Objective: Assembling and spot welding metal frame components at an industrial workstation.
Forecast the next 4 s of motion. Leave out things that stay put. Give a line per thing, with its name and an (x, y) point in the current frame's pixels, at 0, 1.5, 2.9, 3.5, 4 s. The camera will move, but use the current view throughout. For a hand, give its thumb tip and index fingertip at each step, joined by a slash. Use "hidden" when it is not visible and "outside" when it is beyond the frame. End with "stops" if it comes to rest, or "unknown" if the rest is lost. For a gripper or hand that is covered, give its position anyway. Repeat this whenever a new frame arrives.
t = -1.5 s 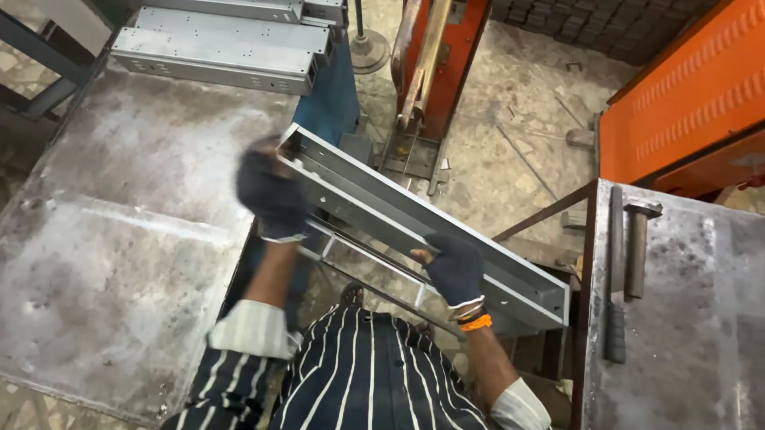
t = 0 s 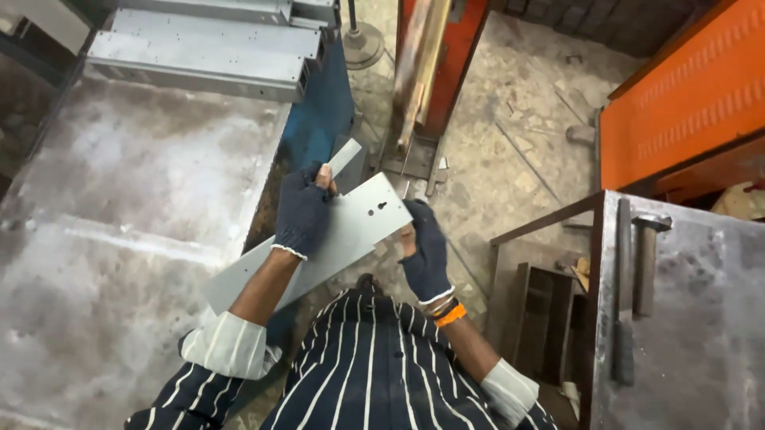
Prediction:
grey sheet-metal frame: (320, 245) (346, 197) (353, 194) (351, 198) (346, 194)
small flat metal strip: (343, 158) (373, 170) hidden hidden hidden
left hand: (328, 166)/(331, 193) (354, 164)/(350, 160) (372, 147)/(372, 119) (376, 144)/(381, 116) (368, 143)/(372, 115)
right hand: (404, 226)/(407, 203) (399, 185)/(411, 182) (436, 121)/(430, 116) (430, 135)/(428, 120) (425, 142)/(424, 127)

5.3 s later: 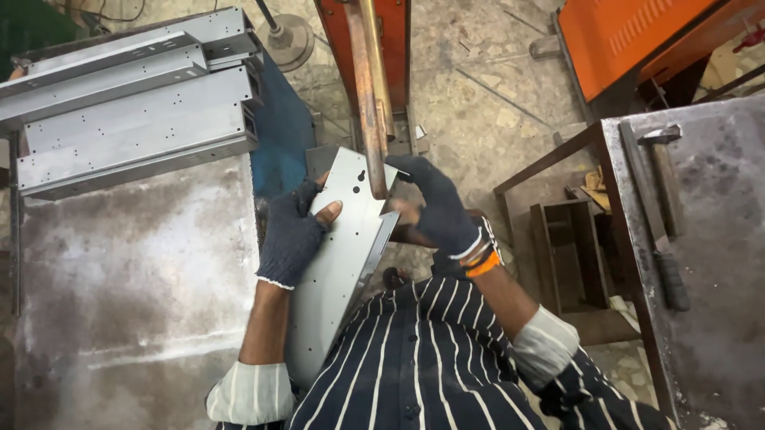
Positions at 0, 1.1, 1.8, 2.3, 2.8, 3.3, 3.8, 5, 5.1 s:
grey sheet-metal frame: (335, 265) (335, 259) (344, 248) (315, 241) (306, 236) (308, 234) (325, 266) (478, 360) (504, 345)
left hand: (338, 205)/(330, 173) (339, 205)/(335, 177) (353, 181)/(346, 162) (335, 169)/(325, 154) (337, 164)/(327, 159) (333, 164)/(327, 173) (333, 187)/(325, 207) (510, 292)/(502, 295) (506, 252)/(503, 255)
right hand: (390, 203)/(389, 163) (376, 213)/(389, 167) (392, 188)/(408, 141) (387, 225)/(401, 173) (386, 228)/(401, 177) (396, 222)/(403, 171) (413, 209)/(410, 188) (552, 359)/(554, 334) (570, 339)/(569, 333)

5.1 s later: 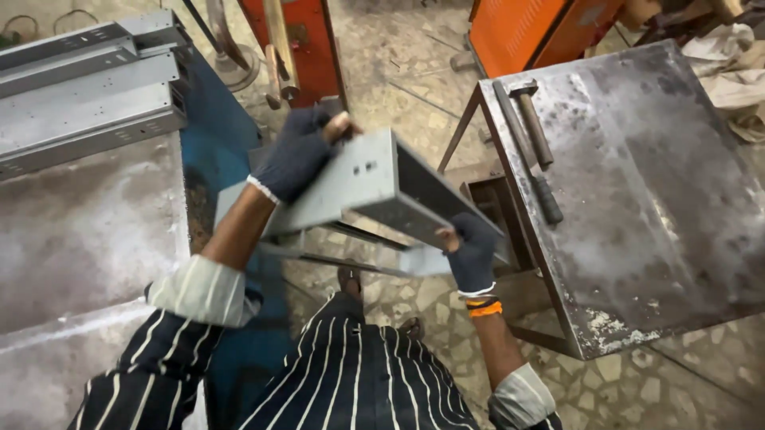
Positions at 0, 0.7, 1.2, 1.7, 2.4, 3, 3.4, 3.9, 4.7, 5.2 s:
grey sheet-metal frame: (359, 203) (379, 8) (706, 48) outside outside outside (555, 8) stops
flat file with black handle: (526, 152) (526, 152) (526, 152) (526, 152) (526, 152) (526, 152) (526, 152) (516, 160) (285, 106) (279, 95)
small flat metal strip: hidden (403, 67) (465, 113) (577, 148) (568, 153) (556, 151) (520, 154) (389, 175) hidden hidden
left hand: (347, 117)/(356, 133) (399, 66)/(413, 74) (461, 96)/(471, 111) (585, 154)/(575, 180) (577, 144)/(569, 169) (562, 144)/(563, 149) (527, 149)/(529, 158) (389, 160)/(393, 159) (177, 85)/(193, 98) (177, 75)/(196, 91)
right hand: (441, 228)/(444, 228) (504, 174)/(529, 201) (655, 118)/(686, 151) (741, 115)/outside outside outside (576, 176)/(588, 157) (509, 196)/(520, 182) (346, 106)/(330, 79) (331, 92)/(316, 63)

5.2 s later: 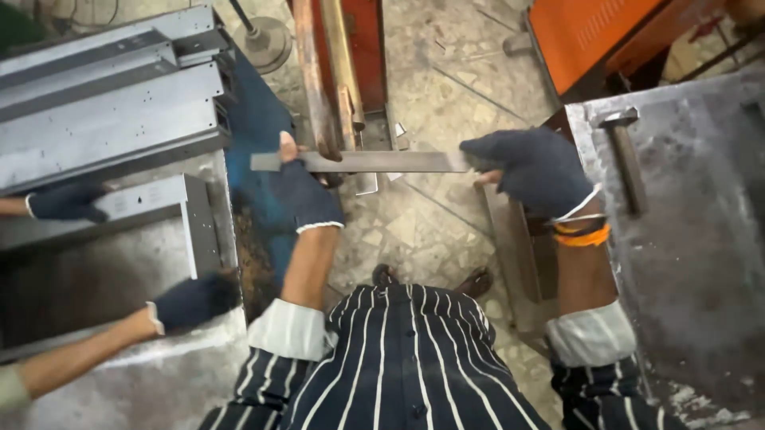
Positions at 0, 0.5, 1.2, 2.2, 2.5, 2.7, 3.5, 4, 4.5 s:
flat file with black handle: (394, 161) (416, 152) (376, 167) (375, 175) (359, 177) (365, 177) (428, 231) (582, 219) (613, 193)
small flat metal strip: hidden hidden hidden hidden hidden hidden hidden (462, 216) (481, 229)
left hand: (279, 137)/(295, 150) (292, 147)/(306, 149) (238, 155)/(261, 164) (242, 168)/(266, 176) (229, 174)/(251, 176) (239, 169)/(263, 178) (343, 201)/(352, 223) (475, 193)/(479, 202) (488, 208)/(495, 215)
right hand: (471, 177)/(457, 142) (493, 154)/(474, 124) (459, 170)/(434, 147) (465, 175)/(443, 152) (445, 180)/(419, 156) (451, 179)/(431, 154) (485, 254)/(480, 222) (579, 265)/(592, 270) (612, 229)/(623, 234)

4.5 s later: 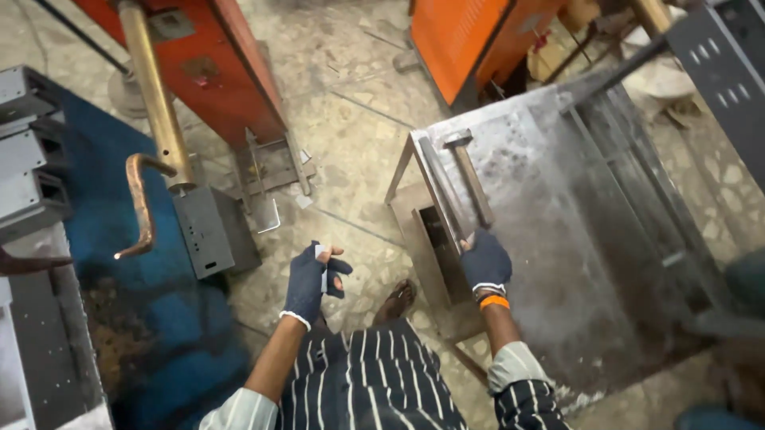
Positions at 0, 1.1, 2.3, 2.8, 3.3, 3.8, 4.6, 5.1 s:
grey sheet-metal frame: (30, 346) outside (229, 335) (299, 320) (197, 322) (173, 302) (169, 309) (184, 297)
left hand: (325, 246)/(339, 251) (51, 320)/(40, 321) (312, 310)/(318, 284) (303, 339)/(311, 326) (195, 341)/(228, 334) (207, 306)/(232, 310) (112, 251)/(108, 243) (134, 231)/(130, 223)
right hand: (462, 241)/(472, 244) (220, 341)/(216, 320) (365, 238)/(357, 244) (298, 288)/(284, 270) (204, 280)/(202, 265) (185, 295)/(172, 217) (202, 301)/(178, 218) (199, 300)/(178, 217)

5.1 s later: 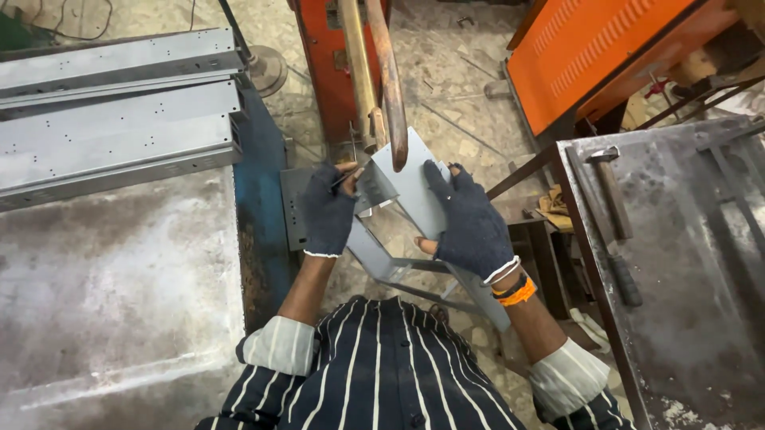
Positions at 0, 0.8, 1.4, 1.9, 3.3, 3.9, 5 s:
grey sheet-metal frame: (436, 233) (434, 234) (439, 238) (443, 236) (438, 242) (447, 231) (461, 229)
left hand: (355, 172)/(352, 165) (361, 179)/(363, 159) (371, 171)/(372, 150) (377, 159)/(369, 131) (368, 164)/(368, 145) (368, 167)/(361, 148) (412, 196)/(381, 153)

